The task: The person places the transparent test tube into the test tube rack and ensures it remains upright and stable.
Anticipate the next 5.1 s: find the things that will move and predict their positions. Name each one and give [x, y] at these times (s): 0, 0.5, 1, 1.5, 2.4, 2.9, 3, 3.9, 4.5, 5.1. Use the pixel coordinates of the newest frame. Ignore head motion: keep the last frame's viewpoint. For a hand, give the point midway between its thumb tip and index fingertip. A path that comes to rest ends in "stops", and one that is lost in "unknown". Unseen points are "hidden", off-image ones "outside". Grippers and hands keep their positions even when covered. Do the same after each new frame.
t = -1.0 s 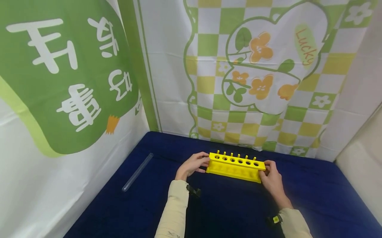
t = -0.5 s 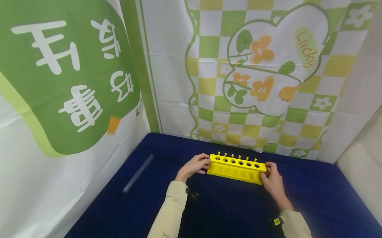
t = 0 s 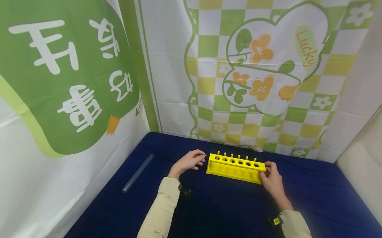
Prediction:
left hand: [200, 155] [188, 154] [176, 152] [170, 152] [156, 152] [148, 152] [147, 152] [142, 157] [142, 162] [142, 165]

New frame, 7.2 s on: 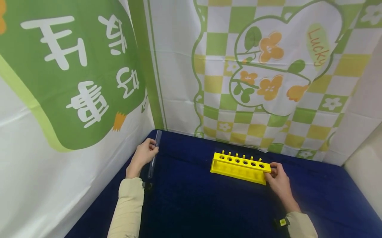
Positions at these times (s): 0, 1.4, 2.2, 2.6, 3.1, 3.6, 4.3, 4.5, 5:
transparent test tube: [154, 155] [173, 149] [180, 148] [184, 147] [189, 143] [193, 139] [203, 137] [205, 137] [208, 137]
left hand: [152, 145] [168, 140] [174, 139] [178, 139] [183, 136] [187, 133] [196, 130] [198, 129] [202, 130]

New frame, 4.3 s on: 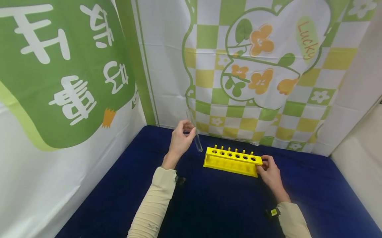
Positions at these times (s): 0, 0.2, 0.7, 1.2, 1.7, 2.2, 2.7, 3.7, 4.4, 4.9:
transparent test tube: [195, 133] [197, 132] [200, 132] [205, 131] [207, 131] [209, 132] [212, 134] [214, 136] stops
left hand: [188, 126] [190, 125] [194, 125] [198, 125] [200, 126] [203, 127] [206, 129] [209, 131] stops

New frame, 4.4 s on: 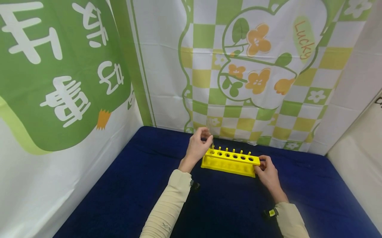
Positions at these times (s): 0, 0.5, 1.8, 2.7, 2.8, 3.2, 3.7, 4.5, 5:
transparent test tube: [211, 137] [212, 138] [214, 143] stops
left hand: [206, 133] [206, 134] [210, 140] [209, 142] [209, 142] [209, 142] [209, 142] [202, 139] [199, 138]

